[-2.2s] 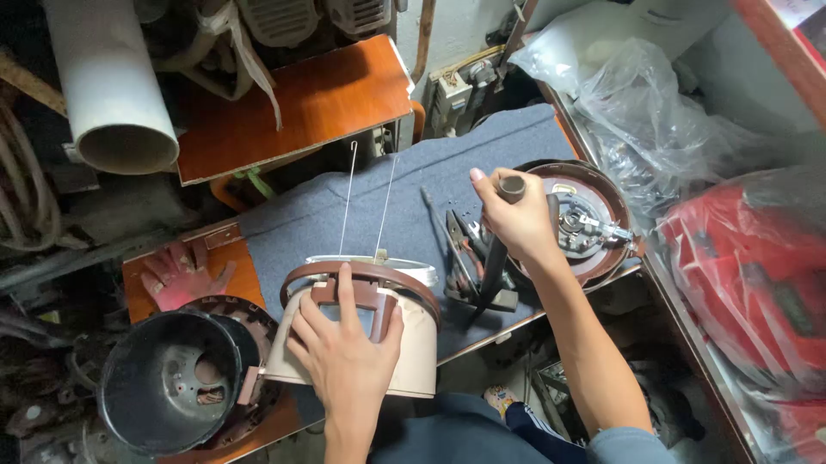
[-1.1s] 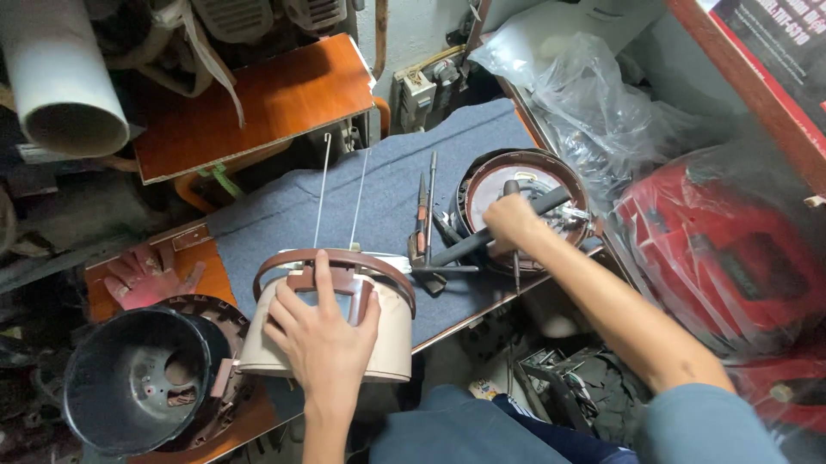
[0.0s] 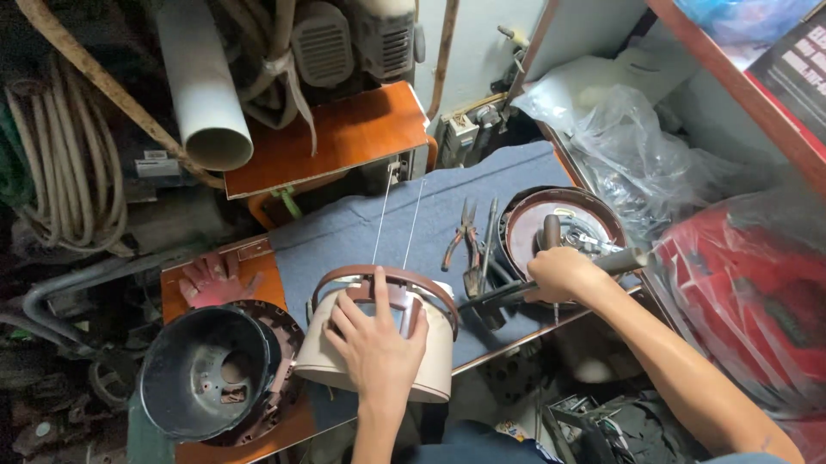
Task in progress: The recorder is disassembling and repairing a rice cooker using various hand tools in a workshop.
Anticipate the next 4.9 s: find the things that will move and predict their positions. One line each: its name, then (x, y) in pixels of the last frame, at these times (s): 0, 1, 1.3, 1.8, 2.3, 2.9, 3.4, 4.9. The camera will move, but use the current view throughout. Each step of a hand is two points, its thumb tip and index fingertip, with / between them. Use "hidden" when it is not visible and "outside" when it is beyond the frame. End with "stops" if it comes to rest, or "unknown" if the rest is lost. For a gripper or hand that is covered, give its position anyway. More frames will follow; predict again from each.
beige rice cooker housing: (377, 336) (385, 340) (379, 336) (370, 330) (368, 313) (375, 320) (356, 314) (364, 338)
round white and metal cooker lid: hidden hidden hidden (408, 270) (395, 254) (395, 262) (379, 253) (390, 269)
claw hammer with dark handle: (529, 286) (537, 251) (512, 275) (537, 270) (503, 290) (508, 298) (536, 288) (462, 246)
left hand: (422, 311)/(375, 268) (427, 315)/(382, 270) (426, 311)/(381, 269) (390, 293)/(338, 257) (374, 278)/(322, 246) (446, 273)/(439, 259) (439, 266)/(435, 265) (461, 356)/(451, 328)
right hand: (529, 301)/(550, 283) (536, 269)/(548, 242) (529, 274)/(560, 276) (551, 284)/(559, 268) (540, 281)/(535, 273) (536, 293)/(535, 290) (558, 285)/(557, 282) (439, 254)/(438, 260)

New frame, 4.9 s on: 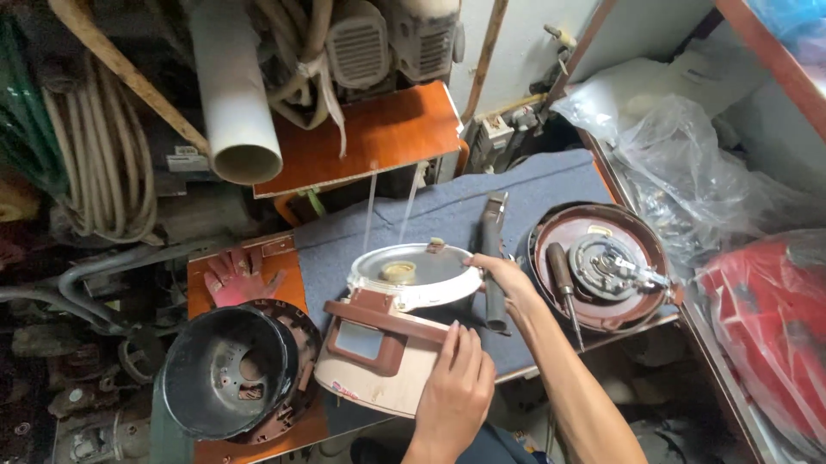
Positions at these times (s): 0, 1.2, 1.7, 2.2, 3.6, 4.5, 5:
beige rice cooker housing: (387, 357) (361, 279) (374, 276) (374, 276) (374, 276) (379, 272) (380, 266)
round white and metal cooker lid: (416, 273) (460, 235) (460, 236) (473, 259) (468, 264) (466, 272) (466, 272)
claw hammer with dark handle: (493, 255) (535, 267) (531, 266) (520, 295) (587, 285) (492, 299) (493, 293)
left hand: (487, 380)/(478, 350) (378, 309)/(350, 286) (461, 327)/(468, 278) (467, 318)/(475, 287) (457, 326)/(468, 297) (417, 300)/(380, 266) (423, 297)/(370, 251)
right hand: (468, 262)/(466, 267) (505, 269)/(515, 266) (498, 274)/(505, 276) (503, 301)/(501, 313) (574, 320)/(562, 334) (489, 320)/(485, 325) (491, 319)/(486, 316)

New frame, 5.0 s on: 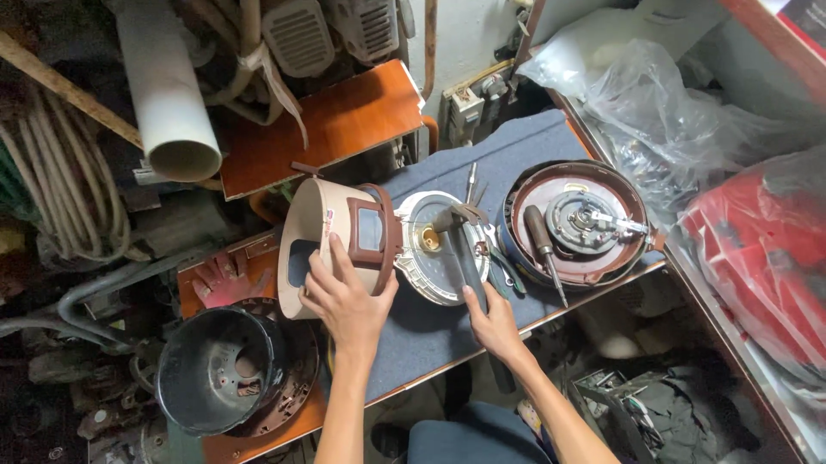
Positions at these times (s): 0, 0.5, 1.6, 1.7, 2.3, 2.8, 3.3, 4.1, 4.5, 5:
beige rice cooker housing: (334, 247) (341, 246) (342, 230) (342, 236) (334, 243) (310, 262) (348, 234) (345, 226) (336, 227) (336, 230)
round white and metal cooker lid: (436, 246) (436, 246) (434, 234) (432, 236) (435, 240) (421, 249) (437, 230) (431, 225) stops
claw hammer with dark handle: (467, 266) (466, 265) (467, 249) (468, 254) (477, 284) (474, 291) (480, 277) (461, 248) (450, 272) (435, 267)
left hand: (394, 277)/(331, 237) (393, 277)/(349, 236) (385, 260)/(338, 208) (386, 280)/(329, 228) (386, 310)/(307, 310) (382, 323)/(300, 345) (393, 287)/(313, 272) (399, 264)/(325, 221) (395, 269)/(321, 224) (392, 267)/(319, 225)
right hand: (466, 290)/(464, 290) (466, 288)/(465, 293) (468, 271)/(469, 291) (470, 278)/(472, 297) (475, 303)/(473, 314) (474, 315)/(475, 318) (480, 299)/(480, 313) (463, 273)/(458, 295) (449, 293)/(452, 306) (433, 289)/(431, 287)

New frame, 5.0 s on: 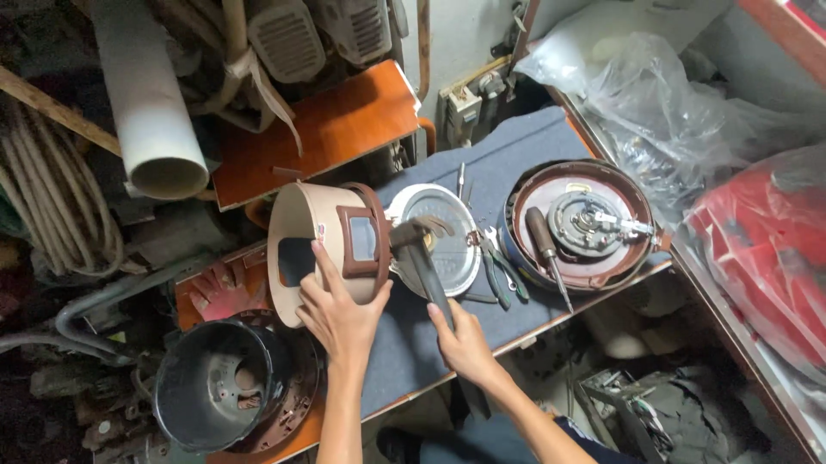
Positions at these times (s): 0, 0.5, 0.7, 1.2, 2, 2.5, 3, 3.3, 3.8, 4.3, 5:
beige rice cooker housing: (327, 253) (324, 252) (324, 252) (321, 251) (322, 255) (324, 252) (316, 254) (314, 256) (313, 258) (309, 247) (309, 259)
claw hammer with dark handle: (432, 284) (443, 277) (475, 248) (428, 287) (428, 290) (481, 268) (436, 280) (422, 286) (437, 277) (418, 282) (422, 289)
left hand: (388, 285)/(310, 245) (388, 287)/(312, 246) (389, 288)/(314, 247) (384, 284)/(309, 245) (387, 289)/(311, 248) (387, 286)/(312, 246) (377, 289)/(300, 249) (377, 290)/(300, 250) (376, 292)/(299, 250) (375, 297)/(298, 258) (373, 295)/(292, 257)
right hand: (431, 308)/(429, 303) (441, 305)/(442, 318) (462, 295)/(455, 304) (427, 308)/(425, 309) (427, 309)/(427, 308) (461, 302)/(452, 313) (436, 308)/(433, 324) (419, 307)/(421, 325) (433, 302)/(434, 324) (420, 318)/(426, 325) (422, 316)/(425, 336)

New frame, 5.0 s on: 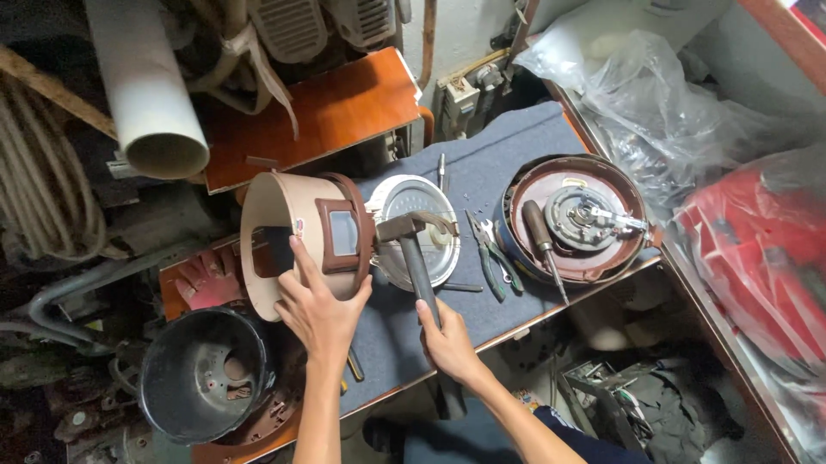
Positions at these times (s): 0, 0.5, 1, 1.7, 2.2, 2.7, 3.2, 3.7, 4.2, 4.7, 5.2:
beige rice cooker housing: (305, 242) (303, 248) (303, 247) (310, 242) (305, 248) (305, 255) (303, 264) (316, 266) (343, 264) (380, 274) (405, 273)
round white and metal cooker lid: (413, 232) (413, 232) (413, 232) (413, 232) (413, 232) (413, 232) (403, 241) (411, 241) (438, 213) (380, 271) (381, 269)
claw hammer with dark handle: (419, 276) (409, 291) (474, 241) (439, 287) (482, 249) (477, 227) (427, 241) stops
left hand: (369, 282)/(288, 240) (372, 285)/(292, 244) (369, 286)/(290, 244) (367, 278)/(292, 241) (332, 263)/(308, 267) (339, 278)/(318, 265) (338, 282)/(329, 272) (375, 303)/(360, 301) (411, 340)/(395, 326) (402, 377)/(418, 337) (413, 390)/(426, 351)
right hand: (418, 304)/(420, 323) (414, 299)/(418, 314) (465, 271)/(461, 294) (438, 312)/(440, 333) (469, 281)/(479, 282) (488, 242)/(504, 244) (425, 216)/(431, 235) (386, 184)/(431, 212) (435, 199)/(452, 208) (454, 254)/(444, 254) (448, 258)/(438, 260)

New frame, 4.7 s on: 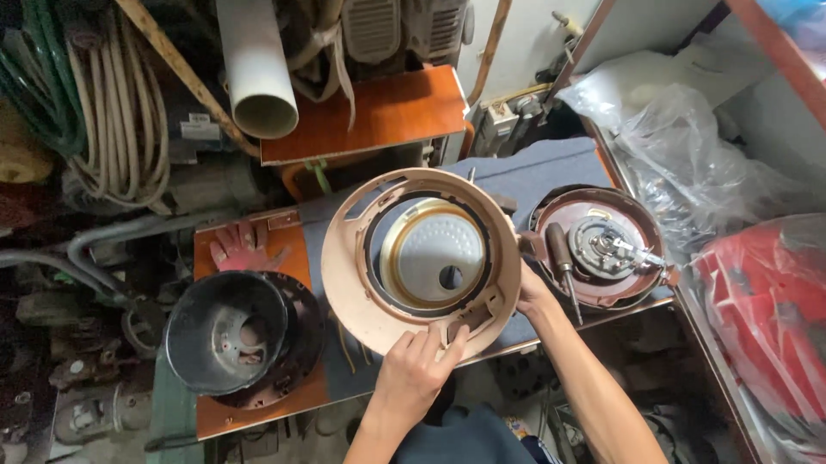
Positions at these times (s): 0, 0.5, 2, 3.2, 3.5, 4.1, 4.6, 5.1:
beige rice cooker housing: (421, 264) (444, 268) (400, 254) (403, 257) (407, 267) (401, 269) (423, 279) (423, 280)
wooden-handled screwdriver: (563, 264) (563, 264) (563, 264) (572, 251) (570, 251) (493, 240) (502, 165) (471, 213)
left hand: (439, 359)/(461, 323) (449, 373)/(467, 337) (439, 323)/(448, 297) (430, 323)/(445, 301) (425, 340)/(441, 318) (421, 341)/(436, 317) (424, 351)/(441, 328) (417, 354)/(437, 327)
right hand: (488, 260)/(476, 259) (480, 264)/(468, 265) (463, 282)/(471, 249) (555, 243)/(579, 233) (553, 233)/(567, 229) (472, 212)/(473, 230) (525, 121)/(510, 145) (450, 206)/(449, 202)

